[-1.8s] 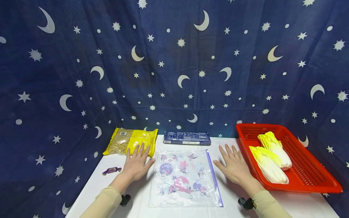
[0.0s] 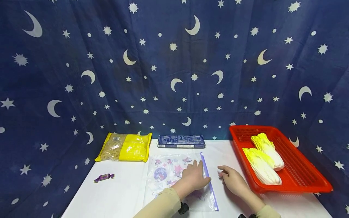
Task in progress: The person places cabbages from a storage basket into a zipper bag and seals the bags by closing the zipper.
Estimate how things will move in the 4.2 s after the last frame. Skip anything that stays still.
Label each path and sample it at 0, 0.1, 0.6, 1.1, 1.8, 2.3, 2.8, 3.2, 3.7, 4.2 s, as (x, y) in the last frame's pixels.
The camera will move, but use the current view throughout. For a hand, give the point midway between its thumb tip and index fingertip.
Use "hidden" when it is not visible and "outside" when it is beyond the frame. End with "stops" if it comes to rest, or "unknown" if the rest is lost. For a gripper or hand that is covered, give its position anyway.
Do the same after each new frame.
left hand: (207, 171) (209, 172) (209, 174) (202, 171) (200, 170) (201, 172) (195, 172) (194, 170) (182, 161) (178, 160)
right hand: (222, 172) (223, 173) (223, 174) (215, 172) (205, 168) (207, 169) (208, 169) (206, 168) (209, 162) (207, 157)

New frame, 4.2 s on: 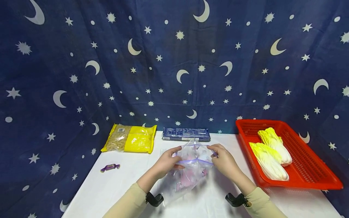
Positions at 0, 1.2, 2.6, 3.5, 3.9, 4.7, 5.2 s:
left hand: (183, 154) (184, 159) (187, 160) (187, 159) (185, 159) (188, 159) (189, 160)
right hand: (212, 152) (211, 156) (210, 160) (210, 160) (211, 160) (210, 159) (212, 157)

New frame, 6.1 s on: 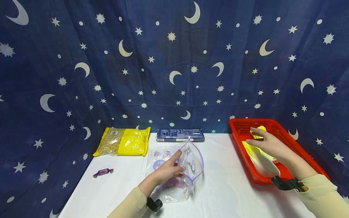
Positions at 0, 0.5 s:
right hand: (251, 136) (267, 145)

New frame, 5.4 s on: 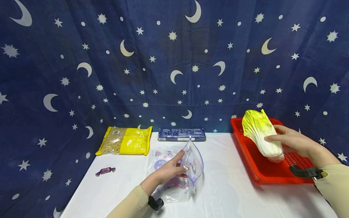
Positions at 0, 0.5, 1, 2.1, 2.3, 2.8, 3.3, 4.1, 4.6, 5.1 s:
yellow-and-white napa cabbage: hidden (233, 136) (209, 148) (208, 164) (208, 162) (209, 161) (208, 165) (206, 162) (202, 161) (199, 160)

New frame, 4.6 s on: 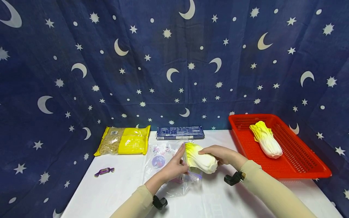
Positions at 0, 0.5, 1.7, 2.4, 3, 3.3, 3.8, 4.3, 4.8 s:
clear patterned zipper bag with purple zip: (172, 168) (172, 166) (173, 163) (175, 161) (175, 161) (175, 160) (174, 160) (174, 160) (176, 161)
yellow-and-white napa cabbage: (200, 159) (197, 158) (194, 157) (193, 156) (193, 156) (191, 156) (190, 155) (188, 153) (186, 152)
left hand: (189, 157) (191, 159) (189, 156) (189, 156) (187, 155) (187, 155) (184, 153) (181, 151) (178, 149)
right hand: (202, 157) (200, 155) (196, 155) (195, 155) (196, 157) (196, 155) (195, 155) (200, 165) (200, 157)

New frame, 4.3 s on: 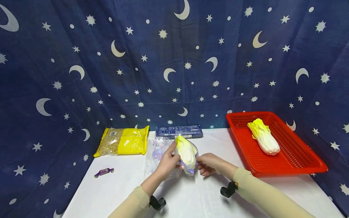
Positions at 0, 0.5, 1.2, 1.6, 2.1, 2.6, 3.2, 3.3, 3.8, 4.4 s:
clear patterned zipper bag with purple zip: (173, 159) (175, 160) (175, 161) (174, 159) (171, 158) (172, 156) (173, 156) (174, 156) (175, 157) (182, 148)
yellow-and-white napa cabbage: (186, 152) (184, 150) (187, 152) (189, 156) (191, 157) (190, 154) (187, 152) (187, 153) (184, 152) (182, 140)
left hand: (179, 150) (177, 148) (180, 151) (182, 152) (185, 155) (186, 156) (183, 151) (181, 151) (175, 149) (170, 136)
right hand: (199, 163) (198, 156) (200, 153) (196, 154) (192, 159) (190, 156) (195, 151) (198, 151) (198, 155) (199, 137)

